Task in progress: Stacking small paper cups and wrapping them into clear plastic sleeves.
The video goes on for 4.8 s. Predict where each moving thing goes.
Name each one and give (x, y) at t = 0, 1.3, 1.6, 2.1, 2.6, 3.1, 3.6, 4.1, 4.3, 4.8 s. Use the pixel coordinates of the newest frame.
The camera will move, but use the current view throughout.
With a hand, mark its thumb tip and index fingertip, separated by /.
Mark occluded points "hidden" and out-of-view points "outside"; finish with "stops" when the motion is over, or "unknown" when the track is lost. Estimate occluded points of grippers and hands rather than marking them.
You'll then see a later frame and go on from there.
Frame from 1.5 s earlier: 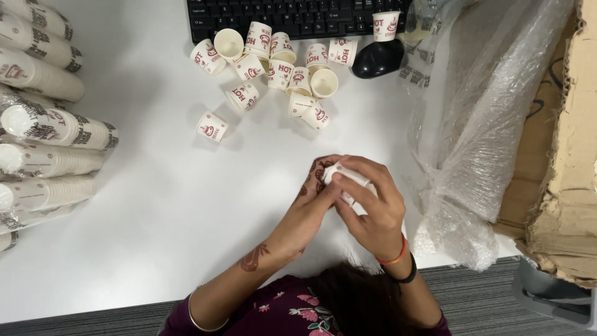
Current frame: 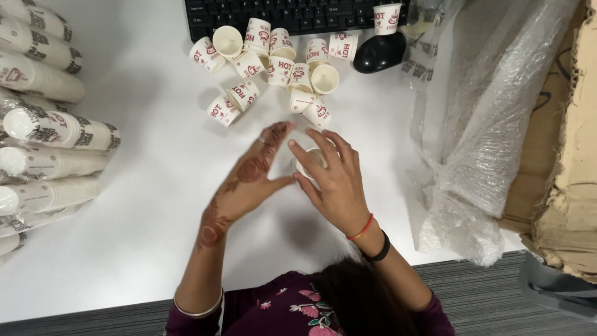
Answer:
tall stack of paper cups: (312, 162) (304, 164) (301, 165) (296, 165) (296, 165) (296, 165) (296, 165) (296, 165) (296, 165) (310, 174)
clear printed plastic sleeve: (423, 45) (423, 45) (423, 45) (423, 45) (423, 45) (423, 45) (423, 45) (423, 45) (423, 45) (410, 45)
white paper cup with red print: (317, 113) (327, 164) (309, 165) (299, 165) hidden hidden hidden hidden hidden hidden
white paper cup with red print: (301, 101) (307, 163) hidden hidden hidden hidden hidden hidden hidden hidden
white paper cup with red print: (224, 110) (224, 110) (224, 110) (224, 110) (230, 109) (305, 166) hidden hidden hidden hidden
white paper cup with red print: (243, 94) (243, 94) (243, 94) (243, 94) (243, 94) (243, 94) (240, 94) (247, 115) (251, 117) (251, 117)
white paper cup with red print: (299, 77) (299, 77) (299, 77) (299, 77) (299, 77) (305, 83) (298, 166) hidden hidden hidden
white paper cup with red print: (325, 78) (325, 78) (325, 78) (325, 78) (325, 78) (325, 78) (325, 78) (334, 105) (320, 168) (311, 173)
left hand: (296, 178)/(291, 122) (305, 181)/(300, 158) (297, 182)/(289, 154) (274, 160)/(259, 136) (230, 121)/(226, 105) (305, 188)/(308, 171) (252, 105)/(227, 82) (258, 136)/(234, 115) (307, 195)/(274, 143) (326, 185)/(312, 151)
right hand: (296, 176)/(293, 142) (320, 179)/(331, 165) (313, 179)/(316, 166) (293, 180)/(307, 164) (312, 129)/(308, 114) (313, 107)/(316, 99) (300, 191)/(308, 168) (339, 123)/(342, 118) (317, 182)/(328, 170) (391, 83)/(389, 75)

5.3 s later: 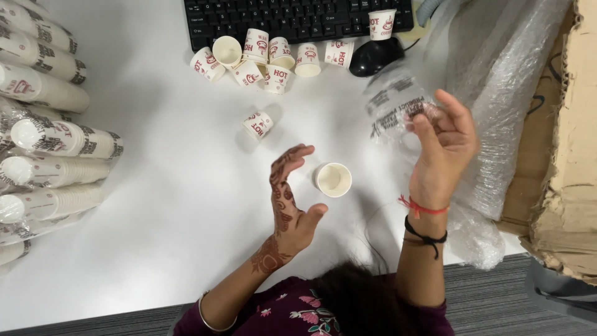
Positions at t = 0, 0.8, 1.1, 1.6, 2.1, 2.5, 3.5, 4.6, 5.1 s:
tall stack of paper cups: (332, 179) (332, 179) (332, 179) (332, 179) (341, 167) (434, 169) (417, 158) (377, 153) (416, 142)
clear printed plastic sleeve: (396, 103) (340, 151) (320, 155) (326, 146) (328, 144) (332, 131) (317, 86) (321, 112) (445, 141)
white paper cup with red print: (258, 124) (258, 124) (258, 124) (258, 124) (245, 91) stops
left hand: (335, 203)/(306, 158) (320, 158)/(305, 141) (289, 138)/(270, 149) (268, 153)/(269, 137) (289, 140)/(288, 135) (316, 144)/(318, 138) (328, 138)/(340, 116) (346, 166)/(370, 124) (417, 201)/(452, 176)
right hand: (416, 115)/(434, 94) (342, 150)/(369, 125) (345, 171)/(365, 144) (311, 212)/(363, 157) (323, 180)/(359, 169) (391, 189)/(490, 170) (368, 156)/(473, 176) (364, 171)/(407, 173) (414, 213)/(406, 172)

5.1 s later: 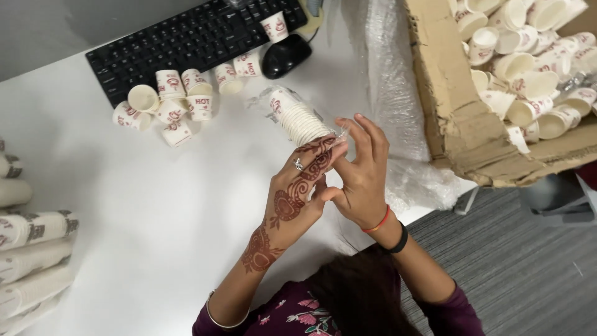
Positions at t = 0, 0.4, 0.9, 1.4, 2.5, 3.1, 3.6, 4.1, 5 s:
tall stack of paper cups: (306, 127) (319, 124) (317, 185) (273, 209) (283, 209) (250, 197) (198, 230) (110, 260) (51, 260)
clear printed plastic sleeve: (300, 121) (324, 126) (317, 186) (271, 209) (281, 210) (248, 198) (196, 231) (109, 261) (51, 260)
left hand: (336, 176)/(346, 144) (331, 196)/(361, 161) (304, 187)/(305, 153) (294, 207)/(279, 188) (290, 216)/(287, 213) (267, 202)/(254, 189) (169, 234)/(193, 221) (125, 292)/(132, 275) (150, 231)/(147, 218)
right hand: (323, 189)/(325, 154) (322, 190)/(324, 156) (309, 215)/(310, 174) (293, 196)/(287, 194) (305, 210)/(291, 212) (290, 212)/(280, 181) (196, 256)/(178, 218) (127, 273)/(111, 239) (162, 184)/(140, 178)

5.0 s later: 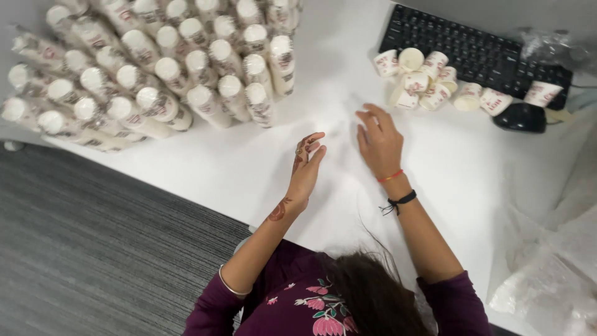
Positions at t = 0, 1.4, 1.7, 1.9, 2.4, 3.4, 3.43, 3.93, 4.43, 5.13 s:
bunch of paper cups: hidden hidden hidden outside outside (546, 107) (542, 110) (527, 115) stops
right hand: (360, 129)/(358, 112) outside outside outside outside outside outside outside outside outside

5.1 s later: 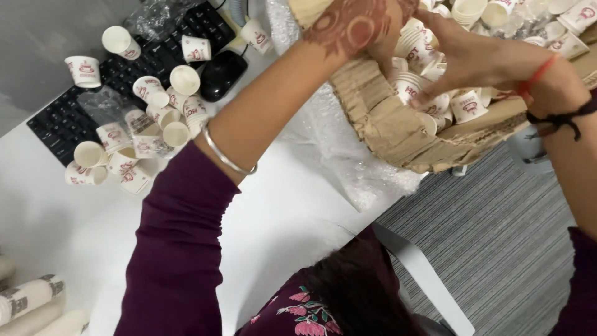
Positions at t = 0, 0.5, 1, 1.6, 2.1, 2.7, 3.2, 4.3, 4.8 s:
bunch of paper cups: (415, 61) (402, 65) (406, 63) outside (195, 85) (193, 84) hidden hidden hidden
right hand: (418, 100)/(417, 7) (406, 76)/(413, 13) (401, 65)/(404, 27) outside (205, 120)/(160, 60) outside outside outside outside

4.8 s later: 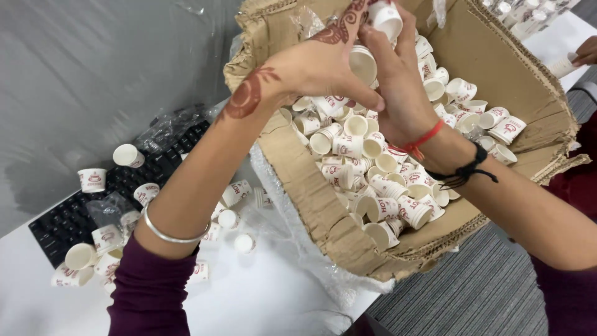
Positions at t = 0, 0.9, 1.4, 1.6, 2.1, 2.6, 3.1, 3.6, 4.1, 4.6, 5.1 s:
bunch of paper cups: (373, 45) (167, 244) (157, 270) (157, 270) hidden hidden hidden hidden hidden hidden hidden
short stack of paper cups: hidden hidden (184, 279) (187, 284) (189, 279) outside outside outside (200, 330) stops
white paper cup with red print: hidden hidden hidden hidden hidden (161, 319) (161, 319) (161, 319) (161, 319) (174, 309) outside
white paper cup with red print: hidden hidden (150, 319) (150, 319) (150, 319) (150, 319) (150, 319) (150, 319) (150, 319) (149, 321) (157, 330)
left hand: (375, 111)/(355, 27) (181, 286)/(144, 239) (188, 315)/(147, 301) (193, 320)/(164, 306) (181, 324)/(161, 311) outside/(171, 333) outside outside outside/(161, 335) (176, 326)/(170, 308) (178, 325)/(168, 317)
right hand: (372, 33)/(380, 10) (178, 236)/(194, 197) (204, 272)/(194, 256) (192, 295)/(184, 275) (200, 295)/(193, 270) outside/(169, 331) outside outside outside/(176, 333) (218, 297)/(200, 295) outside/(209, 328)

